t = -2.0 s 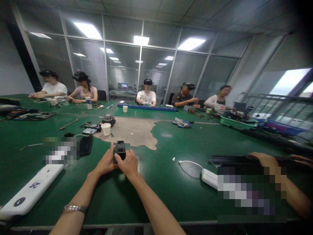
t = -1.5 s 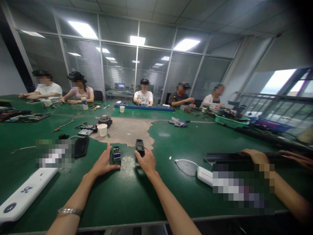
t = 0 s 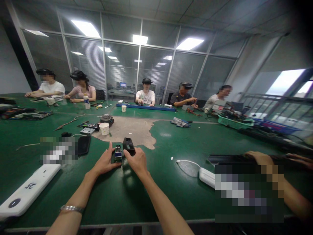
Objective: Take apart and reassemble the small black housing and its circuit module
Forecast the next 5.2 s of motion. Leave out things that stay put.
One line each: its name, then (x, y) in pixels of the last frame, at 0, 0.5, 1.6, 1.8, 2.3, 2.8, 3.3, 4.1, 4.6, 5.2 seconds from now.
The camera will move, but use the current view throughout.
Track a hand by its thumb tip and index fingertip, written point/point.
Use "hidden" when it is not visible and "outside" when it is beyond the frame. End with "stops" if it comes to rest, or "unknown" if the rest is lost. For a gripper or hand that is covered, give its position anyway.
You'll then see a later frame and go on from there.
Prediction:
small black housing: (129, 146) (119, 148) (117, 151) (120, 146) (143, 148) (143, 152) (143, 152) (123, 147) (118, 148) (118, 152)
right hand: (126, 150)/(130, 152) (114, 152)/(121, 152) (114, 157)/(120, 156) (116, 150)/(122, 150) (141, 152)/(144, 152) (140, 157)/(145, 157) (140, 157)/(146, 157) (120, 151)/(126, 152) (114, 154)/(122, 153) (113, 160)/(122, 157)

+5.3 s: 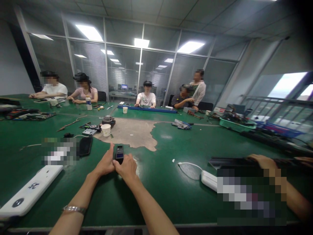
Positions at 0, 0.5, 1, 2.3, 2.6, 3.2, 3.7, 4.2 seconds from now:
small black housing: (120, 153) (133, 142) (144, 153) (123, 148) (120, 148) (119, 153) (120, 150) (145, 147)
left hand: (117, 163)/(111, 143) (122, 167)/(113, 142) (123, 166)/(114, 143) (122, 166)/(112, 142) (121, 166)/(113, 142) (117, 164)/(112, 143) (120, 165)/(112, 143) (122, 167)/(113, 142)
right hand: (115, 161)/(123, 159) (130, 147)/(134, 148) (142, 158)/(146, 159) (120, 152)/(126, 153) (116, 153)/(123, 153) (116, 161)/(125, 158) (116, 155)/(122, 155) (143, 152)/(146, 153)

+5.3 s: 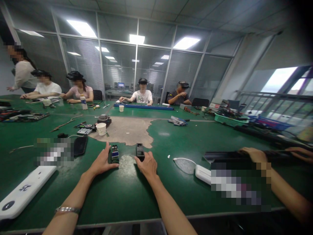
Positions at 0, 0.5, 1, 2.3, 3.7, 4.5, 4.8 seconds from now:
small black housing: (140, 151) (120, 146) (115, 148) (137, 144) (119, 147) (115, 152) (115, 152)
right hand: (137, 157)/(142, 157) (117, 151)/(122, 151) (110, 155)/(118, 153) (134, 148)/(138, 149) (115, 151)/(121, 152) (110, 160)/(119, 157) (109, 158)/(118, 156)

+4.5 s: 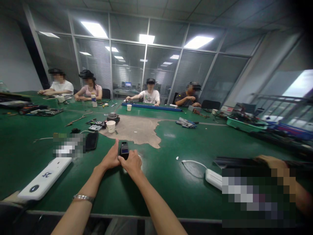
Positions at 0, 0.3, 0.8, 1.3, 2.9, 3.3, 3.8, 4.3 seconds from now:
small black housing: (124, 149) (124, 149) (139, 141) (148, 150) (124, 145) (124, 150) (125, 146) (147, 148)
right hand: (120, 156)/(128, 154) (119, 155)/(127, 154) (136, 146)/(140, 147) (144, 155)/(150, 156) (121, 150)/(127, 151) (120, 157)/(128, 156) (122, 149)/(128, 150) (145, 152)/(149, 154)

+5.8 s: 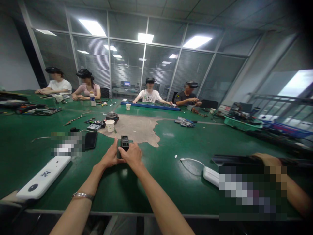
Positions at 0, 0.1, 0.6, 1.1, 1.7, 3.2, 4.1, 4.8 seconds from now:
small black housing: (125, 143) (124, 144) (124, 148) (124, 145) (146, 148) (125, 143) (124, 148) (142, 142)
right hand: (120, 148)/(128, 148) (120, 148)/(127, 148) (119, 155)/(128, 152) (121, 149)/(127, 149) (144, 152)/(148, 154) (121, 148)/(128, 148) (120, 154)/(128, 152) (140, 146)/(144, 146)

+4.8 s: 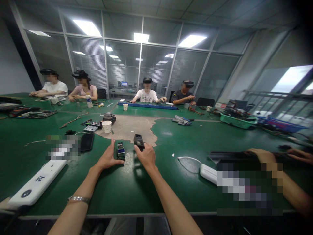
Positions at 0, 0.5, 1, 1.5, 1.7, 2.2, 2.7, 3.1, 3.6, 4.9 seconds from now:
small black housing: (139, 142) (142, 149) (143, 149) (129, 143) (123, 144) (121, 147) (120, 149) (125, 140) (142, 148) (123, 143)
left hand: (123, 162)/(113, 138) (123, 162)/(114, 138) (123, 161)/(113, 138) (123, 161)/(112, 138) (123, 161)/(112, 138) (120, 160)/(112, 139) (118, 158)/(112, 138) (122, 161)/(112, 138) stops
right hand: (136, 146)/(141, 147) (140, 154)/(145, 154) (139, 155)/(146, 154) (126, 146)/(132, 147) (119, 148)/(125, 147) (116, 152)/(124, 151) (116, 155)/(125, 152) (123, 145)/(129, 145) (140, 152)/(144, 152) (118, 147)/(126, 147)

